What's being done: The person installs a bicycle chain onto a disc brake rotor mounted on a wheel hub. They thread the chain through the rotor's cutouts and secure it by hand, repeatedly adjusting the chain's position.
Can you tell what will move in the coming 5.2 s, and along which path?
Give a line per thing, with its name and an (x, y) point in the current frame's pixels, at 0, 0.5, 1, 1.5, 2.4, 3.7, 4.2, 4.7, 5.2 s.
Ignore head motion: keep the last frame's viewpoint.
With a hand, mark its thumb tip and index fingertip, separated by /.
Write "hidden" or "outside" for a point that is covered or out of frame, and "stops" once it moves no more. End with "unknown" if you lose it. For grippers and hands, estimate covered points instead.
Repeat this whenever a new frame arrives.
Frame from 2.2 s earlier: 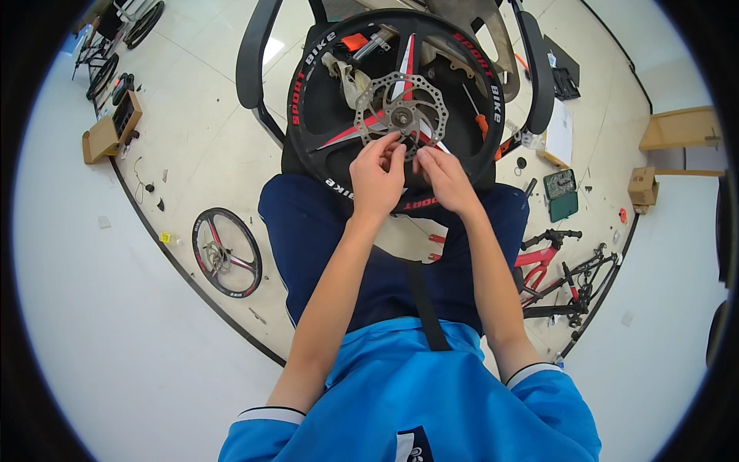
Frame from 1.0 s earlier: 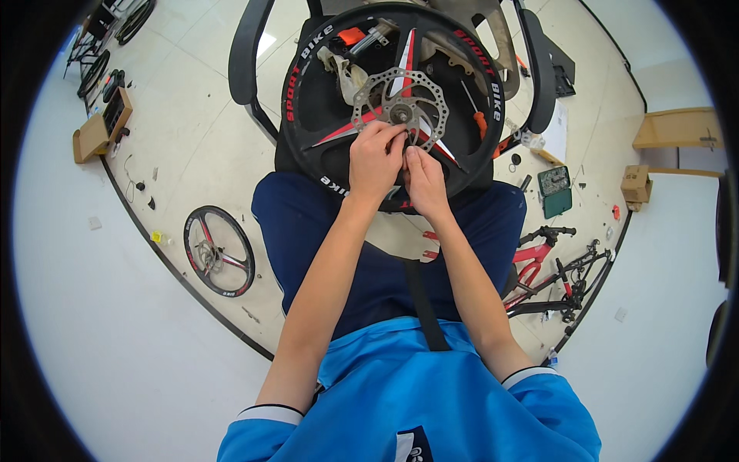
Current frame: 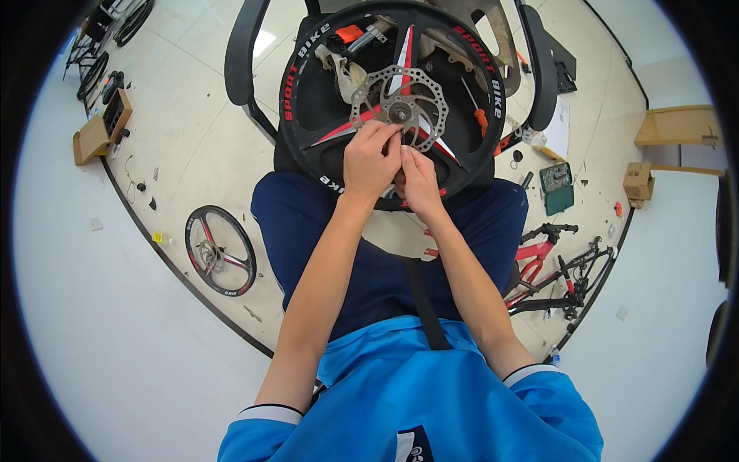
black hex key: (402, 142) (404, 142) (416, 135) (410, 144) (413, 146) (415, 158) (412, 159) (411, 160) (392, 165)
left hand: (395, 133)/(397, 126) (399, 133)/(402, 124) (399, 132)/(401, 125) (399, 131)/(402, 125) (400, 131)/(400, 125) (400, 131)/(401, 125) (377, 127)/(375, 119) (423, 83)/(411, 59) (416, 85)/(405, 71)
right hand: (402, 146)/(391, 164) (407, 145)/(406, 168) (419, 140)/(433, 159) (411, 151)/(413, 173) (418, 156)/(415, 177) (424, 175)/(419, 188) (414, 177)/(413, 196) (412, 178)/(413, 194) (388, 178)/(386, 197)

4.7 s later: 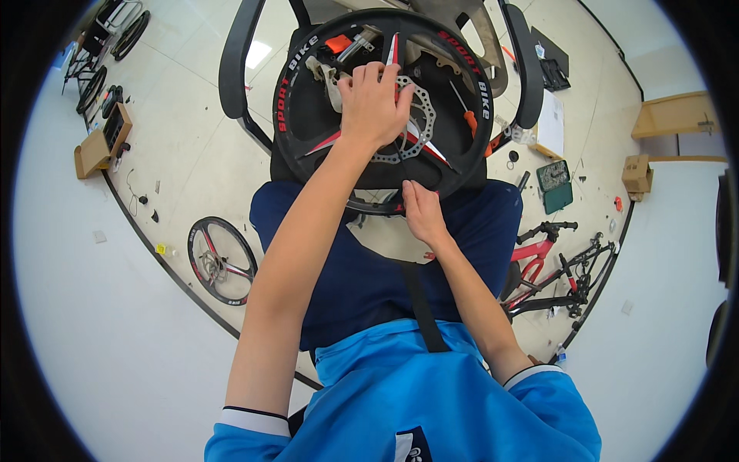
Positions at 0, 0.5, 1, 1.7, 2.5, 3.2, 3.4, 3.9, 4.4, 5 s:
black hex key: (403, 165) (385, 172) (391, 148) (398, 146) (412, 138) stops
left hand: (409, 89)/(396, 67) (403, 92)/(392, 79) (371, 90)/(352, 77) (364, 111)/(362, 116) (367, 112)/(363, 118) (367, 113)/(362, 118) (365, 113)/(361, 120) (367, 113)/(363, 120) (387, 142)/(382, 129) (391, 142)/(390, 136)
right hand: (405, 183)/(407, 199) (381, 184)/(380, 203) (385, 160)/(382, 176) (398, 152)/(395, 180) (418, 142)/(433, 153) (416, 140)/(433, 151) (416, 137)/(432, 144) (414, 138)/(445, 153) stops

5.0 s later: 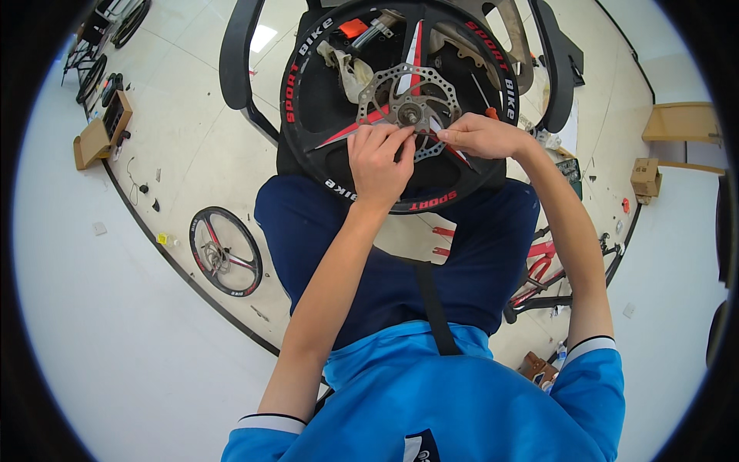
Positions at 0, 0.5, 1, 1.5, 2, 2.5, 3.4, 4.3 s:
black hex key: (430, 133) (428, 130) (429, 129) (428, 128) (425, 134) (433, 110) (459, 105) hidden
left hand: (411, 137)/(410, 130) (412, 138)/(410, 132) (413, 138)/(408, 134) (412, 71)/(396, 75) (408, 67)/(386, 84) (408, 65)/(386, 81) (405, 68)/(381, 83) (378, 134)/(366, 132)
right hand: (435, 134)/(469, 149) (436, 126)/(462, 129) (441, 128)/(462, 119) (439, 130)/(462, 120) (435, 137)/(464, 137) (437, 109)/(454, 123) (465, 97)/(465, 104) (455, 133)/(458, 129)

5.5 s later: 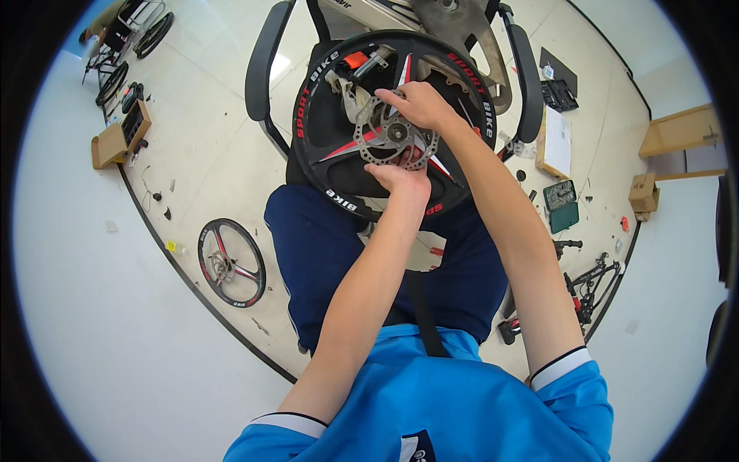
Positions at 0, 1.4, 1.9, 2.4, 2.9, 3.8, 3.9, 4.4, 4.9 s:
black hex key: hidden hidden hidden hidden hidden (444, 130) (444, 133) (449, 191) (445, 198)
left hand: (362, 166)/(390, 144) (349, 115)/(364, 132) (353, 129)/(373, 140) (417, 210)/(413, 202) (426, 228)/(424, 216) (407, 235)/(415, 235) (409, 235)/(415, 236) (400, 150)/(401, 147) (400, 145)/(398, 145)
right hand: (377, 95)/(404, 107) (430, 114)/(430, 134) (423, 96)/(431, 113) (429, 203)/(427, 194) (427, 213)/(409, 216) (445, 129)/(454, 128) (444, 132)/(451, 135) (445, 178)/(449, 181) (437, 193)/(441, 196)

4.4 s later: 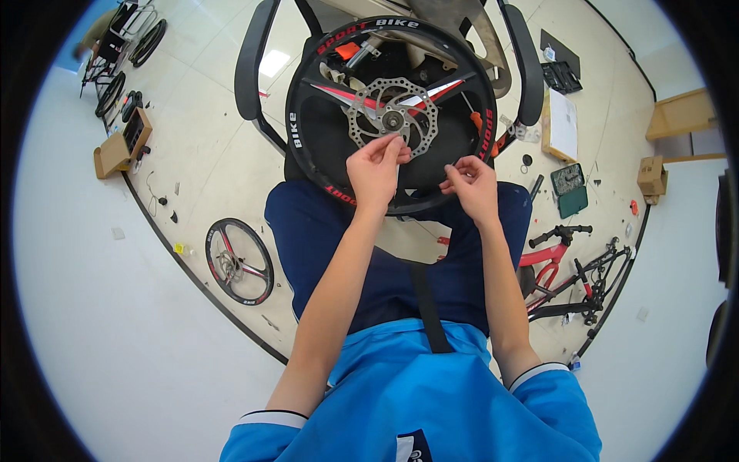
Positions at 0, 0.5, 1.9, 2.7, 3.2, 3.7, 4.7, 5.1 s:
black hex key: (451, 179) (448, 187) (430, 123) (416, 136) (414, 134) (413, 138) (427, 140) (423, 136)
right hand: (446, 166)/(451, 169) (439, 182)/(444, 184) (414, 131)/(416, 127) (404, 140)/(409, 137) (404, 142)/(411, 140) (404, 141)/(408, 138) (406, 138)/(403, 128) (404, 141)/(401, 132)

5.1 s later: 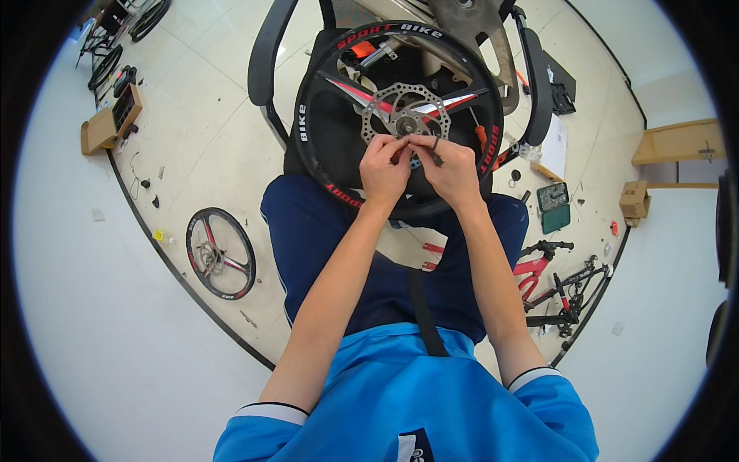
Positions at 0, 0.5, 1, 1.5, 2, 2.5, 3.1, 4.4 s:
black hex key: (434, 144) (433, 151) (432, 153) (424, 143) (424, 149) (426, 149) (429, 152) (420, 131)

